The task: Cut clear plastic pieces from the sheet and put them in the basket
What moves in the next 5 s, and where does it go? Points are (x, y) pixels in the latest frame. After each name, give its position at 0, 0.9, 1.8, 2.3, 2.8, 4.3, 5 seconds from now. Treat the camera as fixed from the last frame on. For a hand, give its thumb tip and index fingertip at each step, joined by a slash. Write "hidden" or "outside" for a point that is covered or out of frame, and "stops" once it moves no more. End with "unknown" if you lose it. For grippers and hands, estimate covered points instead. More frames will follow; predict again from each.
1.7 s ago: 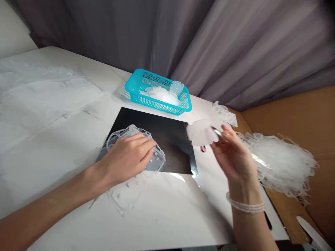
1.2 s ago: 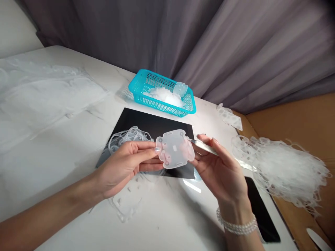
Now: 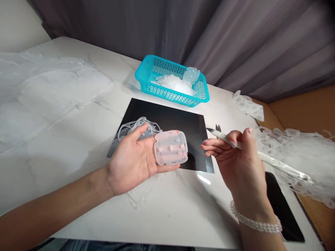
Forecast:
craft knife with white wrapped handle: (259, 156) (242, 89) (222, 119) (242, 141) (202, 170) (214, 158) (181, 153)
clear molded plastic sheet: (137, 143) (137, 143) (151, 139) (156, 134) stops
clear plastic piece: (171, 148) (189, 86) hidden hidden hidden hidden hidden
left hand: (152, 121)/(179, 132) (159, 129)/(168, 136) (158, 173)/(168, 149) (173, 159)/(173, 137) (167, 168)/(167, 152) stops
right hand: (246, 126)/(230, 145) (205, 78)/(221, 86) (201, 102)/(213, 110) (230, 117)/(215, 114) (175, 155)/(170, 149) (199, 142)/(186, 136) (175, 151)/(174, 144)

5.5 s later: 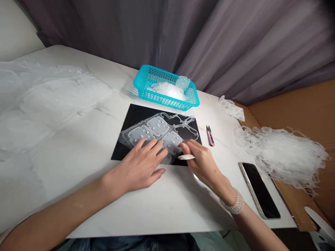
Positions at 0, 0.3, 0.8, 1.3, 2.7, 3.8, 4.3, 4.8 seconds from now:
craft knife with white wrapped handle: (186, 157) (182, 156) (171, 156) (163, 156) (178, 133) (164, 154) (180, 136) (263, 135)
clear molded plastic sheet: (158, 135) (158, 134) (158, 134) (157, 133) (159, 139) (159, 136) (158, 139) (164, 139)
clear plastic piece: hidden hidden hidden hidden (156, 124) (156, 124) (159, 122) (219, 119)
left hand: (164, 166)/(164, 155) (163, 165)/(166, 153) (165, 167)/(168, 152) (164, 168)/(165, 154) (153, 148)/(153, 137) (151, 151)/(151, 134) (148, 151)/(152, 134) (151, 139)/(155, 132)
right hand: (182, 145)/(180, 153) (177, 152)/(177, 148) (174, 150)/(175, 150) (172, 148)/(168, 148) (159, 129)/(155, 131) (153, 137)/(146, 130) (169, 122)/(160, 119) (246, 120)/(241, 115)

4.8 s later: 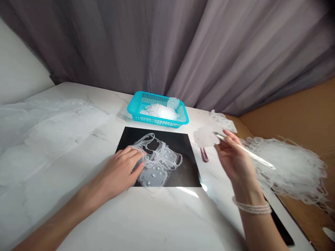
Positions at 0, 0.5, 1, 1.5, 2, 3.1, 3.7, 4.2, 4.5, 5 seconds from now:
craft knife with white wrapped handle: (245, 151) (208, 163) (224, 159) (203, 170) (210, 177) (173, 112) (164, 190) (211, 141) (190, 155) (154, 170)
clear molded plastic sheet: (156, 160) (148, 158) (148, 158) (148, 158) (148, 158) (148, 158) (132, 166) (150, 159) (148, 159) (146, 153)
clear plastic piece: (206, 137) (163, 156) (153, 160) (158, 164) (153, 169) (158, 112) hidden hidden hidden hidden
left hand: (143, 162)/(148, 154) (140, 143)/(163, 148) (133, 141)/(159, 145) (139, 146)/(162, 152) (137, 147)/(161, 151) (123, 140)/(137, 138) (117, 136)/(127, 140) (148, 176)/(153, 159) (145, 173)/(147, 152) (124, 188)/(129, 166)
right hand: (228, 137)/(224, 132) (189, 150)/(176, 145) (218, 140)/(190, 141) (174, 155)/(191, 165) (180, 154)/(192, 168) (163, 105)/(171, 108) (147, 170)/(157, 174) (202, 126)/(203, 132) (173, 137)/(169, 133) (133, 163)/(131, 163)

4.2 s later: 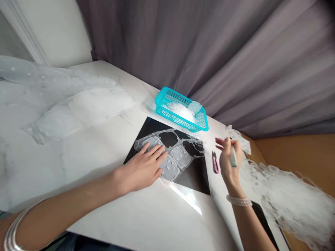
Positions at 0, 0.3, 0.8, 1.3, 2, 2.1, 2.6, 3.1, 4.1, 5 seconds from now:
craft knife with white wrapped handle: (232, 153) (213, 160) (174, 164) (169, 173) (165, 165) (165, 167) (148, 184) (266, 178) (236, 175) (221, 183)
clear molded plastic sheet: (169, 152) (167, 152) (168, 146) (166, 148) (170, 147) (170, 147) (170, 147) (170, 154) (174, 160) (174, 160)
clear plastic piece: hidden hidden (154, 142) (154, 142) (154, 142) (154, 142) (154, 142) (233, 156) (179, 149) (177, 153)
left hand: (162, 167)/(168, 154) (160, 164)/(166, 146) (140, 171)/(146, 152) (140, 170)/(146, 152) (143, 167)/(147, 153) (142, 166)/(147, 153) (139, 165)/(146, 152) (141, 165)/(149, 150) (173, 137)/(188, 146) (174, 141)/(187, 148)
right hand: (227, 137)/(224, 143) (200, 138)/(193, 134) (155, 151)/(151, 151) (153, 157)/(150, 161) (152, 151)/(147, 147) (152, 151)/(147, 147) (145, 154)/(140, 144) (251, 155)/(250, 151) (238, 150)/(206, 150) (191, 161)/(206, 169)

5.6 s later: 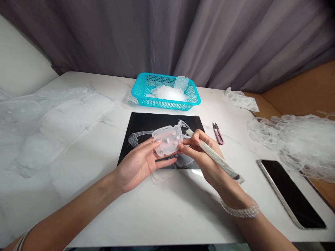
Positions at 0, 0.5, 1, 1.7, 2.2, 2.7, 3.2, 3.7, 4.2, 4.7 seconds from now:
craft knife with white wrapped handle: (215, 157) (214, 156) (207, 160) (214, 160) (209, 163) (209, 163) (211, 164) (206, 159) stops
clear plastic piece: (167, 140) (167, 140) (168, 142) (164, 142) (161, 145) stops
left hand: (163, 139)/(172, 130) (162, 138)/(170, 129) (162, 140)/(173, 134) (166, 143)/(172, 132) (172, 154)/(169, 135) (174, 154)/(167, 134) (170, 153)/(167, 135) (169, 146)/(164, 135) (170, 148)/(168, 139) (169, 147)/(167, 138)
right hand: (181, 144)/(197, 147) (180, 144)/(198, 146) (177, 146)/(194, 147) (178, 147)/(199, 148) (174, 149)/(195, 150) (175, 147)/(195, 150) (177, 147)/(194, 150) (169, 153)/(189, 152) (170, 149)/(190, 152) (170, 152)/(188, 150)

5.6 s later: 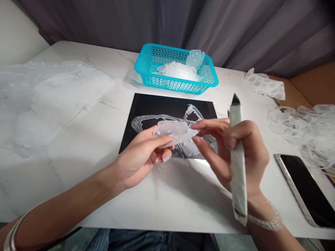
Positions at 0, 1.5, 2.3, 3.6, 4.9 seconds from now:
craft knife with white wrapped handle: (238, 162) (238, 174) (238, 174) (230, 174) (250, 152)
clear plastic piece: (173, 132) (179, 150) (178, 149) (178, 145) (175, 133)
left hand: (177, 134)/(177, 135) (175, 144)/(181, 150) (177, 142)/(181, 147) (177, 142)/(177, 145) (161, 114)/(185, 123)
right hand: (195, 139)/(227, 151) (186, 143)/(216, 159) (186, 141)/(213, 154) (184, 144)/(215, 157) (216, 119)/(231, 138)

